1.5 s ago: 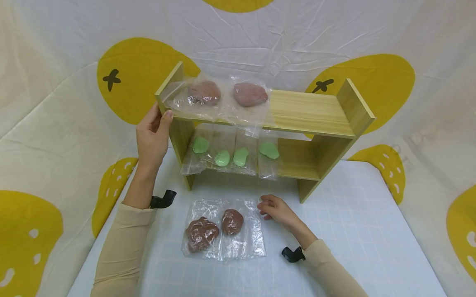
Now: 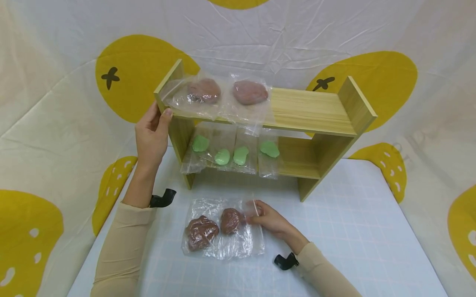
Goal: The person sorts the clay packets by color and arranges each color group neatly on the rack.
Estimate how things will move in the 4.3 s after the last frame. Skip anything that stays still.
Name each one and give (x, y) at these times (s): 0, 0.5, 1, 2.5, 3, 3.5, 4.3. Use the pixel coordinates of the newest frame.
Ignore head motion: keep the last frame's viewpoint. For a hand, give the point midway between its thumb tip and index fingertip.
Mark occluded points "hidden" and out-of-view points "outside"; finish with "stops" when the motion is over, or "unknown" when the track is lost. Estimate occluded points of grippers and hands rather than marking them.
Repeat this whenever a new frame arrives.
brown clay in large clear bag: (236, 224) (236, 224) (238, 222) (264, 203) (287, 186) (313, 133) (298, 88)
right hand: (246, 215) (244, 216) (246, 215) (279, 191) (305, 174) (335, 122) (316, 75)

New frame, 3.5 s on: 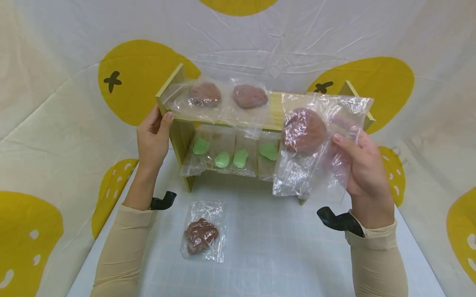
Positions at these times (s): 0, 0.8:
brown clay in large clear bag: (311, 136) (296, 92)
right hand: (332, 125) (314, 80)

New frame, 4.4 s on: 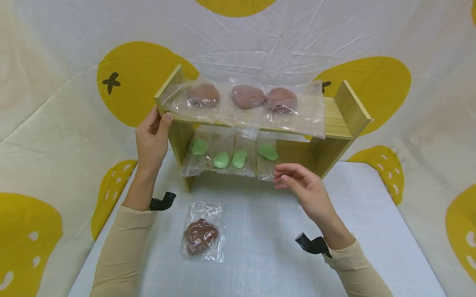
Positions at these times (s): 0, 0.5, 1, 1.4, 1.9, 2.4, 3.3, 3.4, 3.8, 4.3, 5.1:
right hand: (279, 175) (255, 192) (238, 202) (225, 203) (215, 200) (217, 209) (217, 213) (216, 212) (214, 221) (211, 220) (213, 216)

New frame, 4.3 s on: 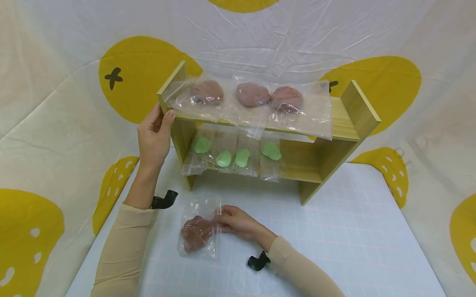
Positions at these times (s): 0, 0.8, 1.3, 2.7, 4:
lumpy brown clay in clear bag: (199, 231) (205, 226) (206, 224) (234, 226) (293, 179)
right hand: (212, 220) (215, 215) (212, 224) (244, 221) (311, 179)

